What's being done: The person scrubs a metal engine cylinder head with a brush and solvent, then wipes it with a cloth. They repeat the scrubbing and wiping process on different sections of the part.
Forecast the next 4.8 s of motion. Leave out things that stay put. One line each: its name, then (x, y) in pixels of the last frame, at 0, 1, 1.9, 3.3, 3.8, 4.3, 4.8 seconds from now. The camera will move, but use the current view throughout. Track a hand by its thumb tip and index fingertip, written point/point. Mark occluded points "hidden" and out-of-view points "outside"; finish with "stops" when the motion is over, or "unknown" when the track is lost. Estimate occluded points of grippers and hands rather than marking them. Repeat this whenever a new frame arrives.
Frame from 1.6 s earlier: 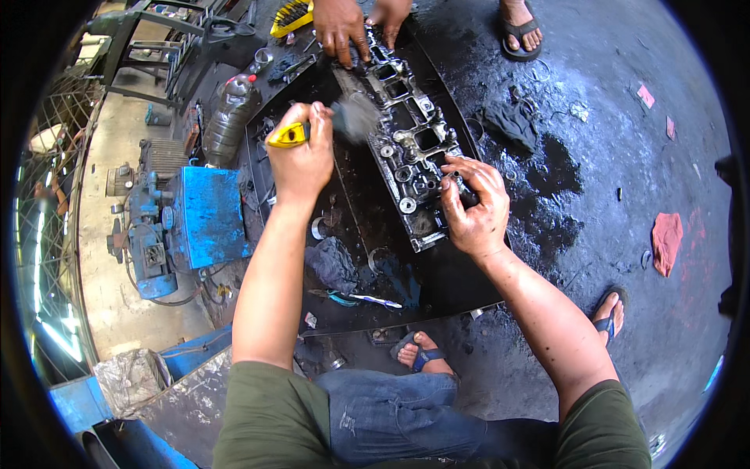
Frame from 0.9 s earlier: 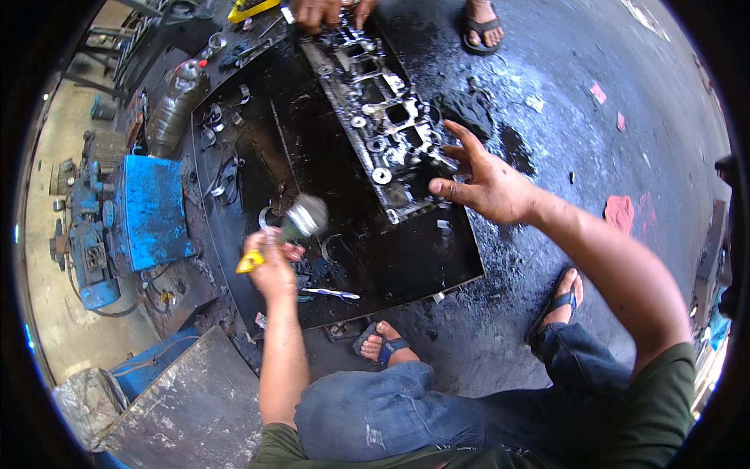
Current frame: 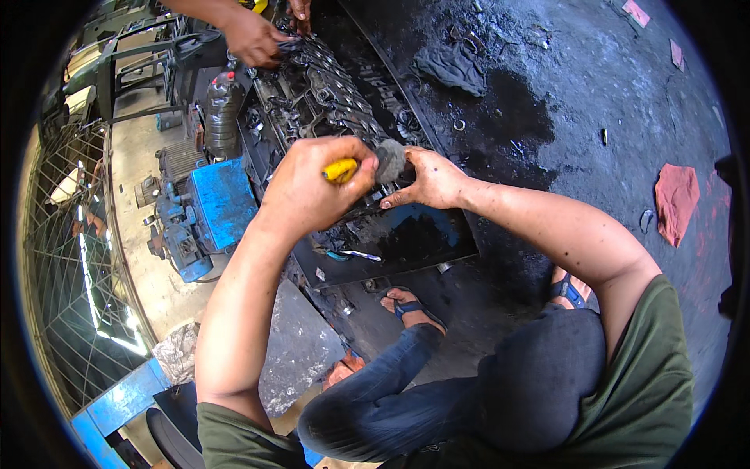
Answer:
paintbrush with yellow-tipped green handle: (366, 165) (375, 217) (373, 202) (349, 287) (410, 252) (323, 224) (321, 228)
left hand: (375, 167)/(363, 165) (392, 234)/(378, 214) (378, 221)/(372, 194) (342, 309)/(342, 287) (405, 268)/(407, 253) (312, 244)/(312, 230) (311, 247)/(315, 235)
right hand: (390, 204)/(386, 151) (418, 202)/(394, 169) (368, 173)/(340, 157) (360, 181)/(340, 158) stops

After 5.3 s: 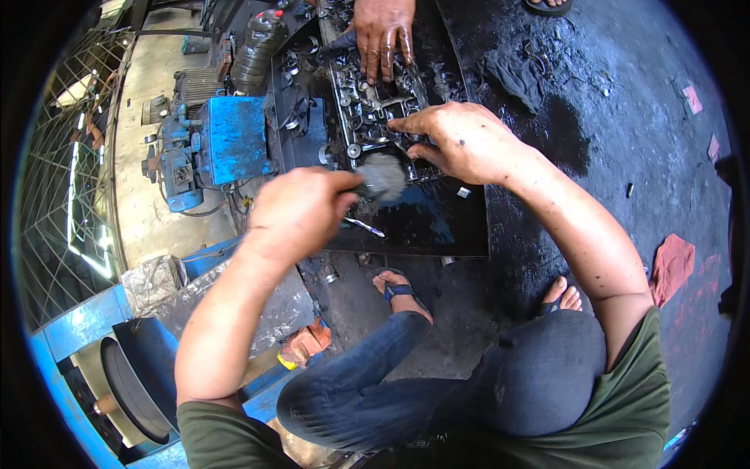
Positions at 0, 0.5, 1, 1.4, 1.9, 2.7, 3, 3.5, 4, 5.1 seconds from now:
paintbrush with yellow-tipped green handle: (360, 183) (277, 184) (285, 200) (283, 203) (323, 197) (274, 198) (284, 190) (274, 157) (325, 166) (359, 121)
left hand: (343, 196)/(346, 180) (276, 196)/(274, 184) (290, 203)/(287, 188) (302, 207)/(302, 196) (338, 207)/(341, 194) (321, 191)/(322, 178) (323, 182)/(324, 172) (314, 156)/(311, 143) (333, 173)/(336, 164) (346, 116)/(353, 107)
right hand: (413, 153)/(398, 129) (415, 152)/(398, 128) (419, 147)/(392, 115) (433, 150)/(407, 113) (417, 183)/(382, 92) (424, 176)/(390, 89) (431, 182)/(401, 86) (434, 180)/(397, 90) (428, 179)/(383, 97) (411, 165)/(418, 115)

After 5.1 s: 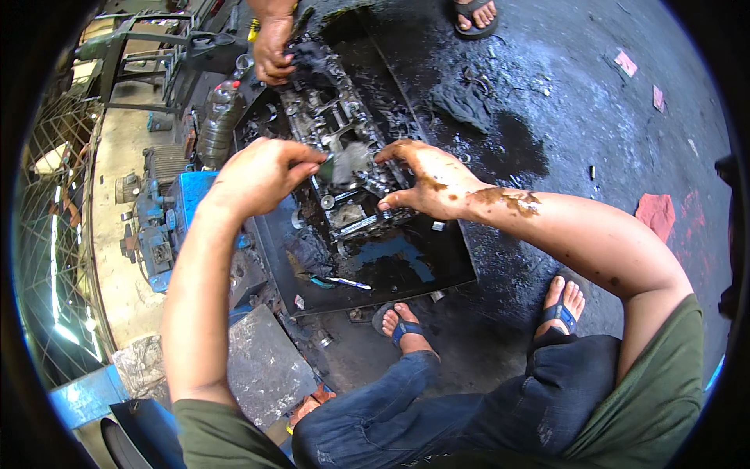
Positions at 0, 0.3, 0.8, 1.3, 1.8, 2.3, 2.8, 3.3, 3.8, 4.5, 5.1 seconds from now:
paintbrush with yellow-tipped green handle: (329, 168) (334, 169) (343, 162) (341, 156) (294, 197) (380, 283) (384, 277) stops
white and blue toothbrush: (347, 283) (347, 283) (347, 283) (347, 283) (347, 283) (347, 283) (340, 289) (322, 215) (309, 218) (335, 201) (344, 221)
left hand: (315, 169)/(319, 161) (307, 179)/(309, 168) (321, 179)/(324, 164) (331, 162)/(335, 147) (291, 198)/(289, 179) (380, 275)/(379, 275) (343, 285)/(341, 288) (303, 228)/(303, 217) (298, 218)/(284, 225) (315, 211)/(301, 209) (326, 225)/(317, 231)
right hand: (383, 206)/(380, 159) (387, 216)/(376, 159) (413, 221)/(386, 176) (393, 192)/(385, 148) (395, 196)/(391, 144) (411, 190)/(413, 151) (407, 214)/(387, 149) (391, 222)/(365, 160) (388, 221)/(364, 163) stops

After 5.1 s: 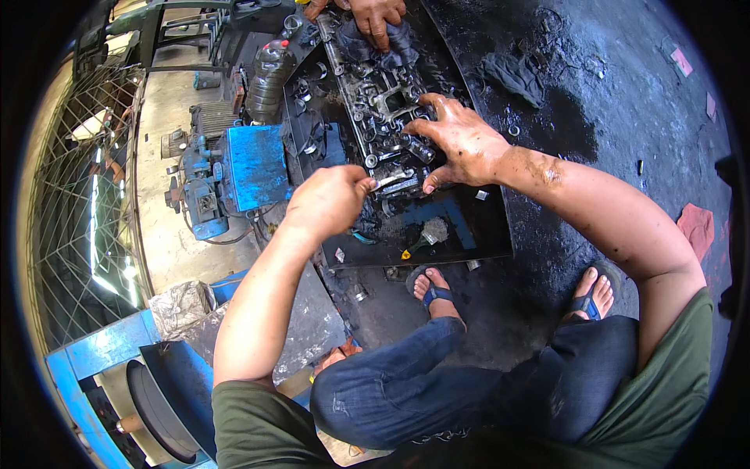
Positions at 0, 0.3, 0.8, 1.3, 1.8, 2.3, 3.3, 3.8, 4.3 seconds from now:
white and blue toothbrush: (384, 181) (384, 181) (356, 192) (362, 193) (383, 192) (389, 210) (428, 224) (429, 184) (441, 195)
left hand: (368, 183)/(359, 188) (366, 185)/(352, 194) (340, 195)/(325, 204) (349, 186)/(333, 183) (360, 191)/(342, 185) (372, 236)/(377, 211) (419, 231)/(417, 226) (405, 230)/(417, 200) (448, 235)/(435, 206)

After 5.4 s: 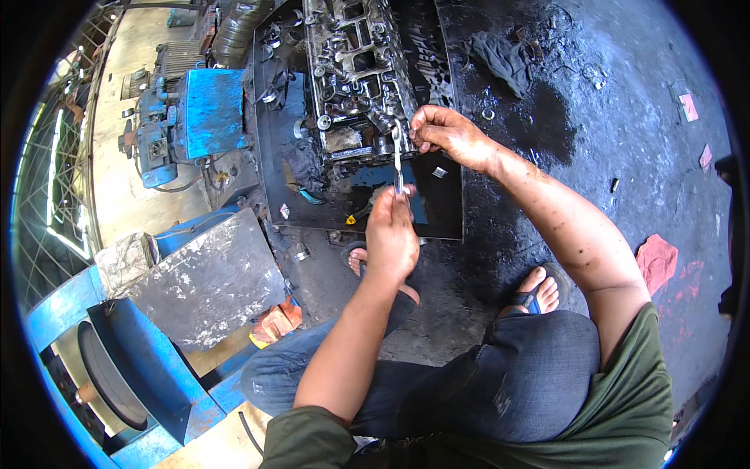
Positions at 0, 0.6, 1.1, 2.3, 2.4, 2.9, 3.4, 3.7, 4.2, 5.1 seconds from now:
white and blue toothbrush: (397, 164) (369, 166) (367, 170) (350, 73) (364, 99) (333, 106) (321, 115) (326, 108) (311, 104) (376, 81)
left hand: (400, 198)/(413, 201) (368, 202)/(384, 198) (365, 197)/(378, 198) (349, 72)/(323, 54) (352, 87)/(326, 64) (323, 109)/(280, 113) (312, 112)/(270, 127) (320, 110)/(275, 120) (299, 102)/(256, 115) (363, 82)/(357, 37)
right hand: (408, 136)/(410, 136) (387, 156)/(394, 136) (394, 147)/(399, 131) (395, 137)/(399, 97) (395, 136)/(401, 97) (396, 140)/(401, 96) (394, 140)/(395, 92) (394, 141)/(391, 95) (395, 140)/(387, 95) (393, 142)/(401, 80)

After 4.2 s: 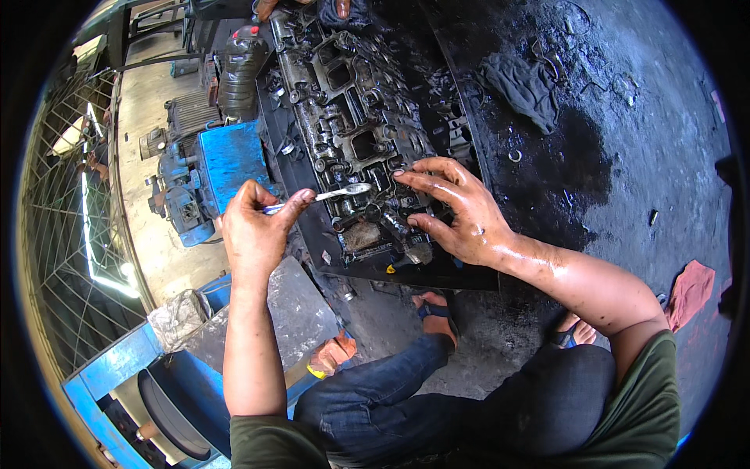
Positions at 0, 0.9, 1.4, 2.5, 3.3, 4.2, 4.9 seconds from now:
white and blue toothbrush: (321, 196) (380, 176) (294, 211) (445, 271) hidden (435, 275) hidden
small curved metal strip: hidden hidden hidden (374, 212) (464, 282) (437, 204) (414, 225)
left hand: (309, 191)/(269, 212) (367, 173)/(347, 122) (283, 216)/(244, 210) (441, 260)/(431, 258) (437, 292)/(433, 282) (342, 229)/(352, 152) (341, 231)/(361, 177)
right hand: (416, 220)/(398, 179) (414, 221)/(410, 153) (417, 220)/(406, 209) (461, 175)/(456, 165) (429, 303)/(439, 276) (432, 220)/(436, 210) (415, 225)/(412, 212)

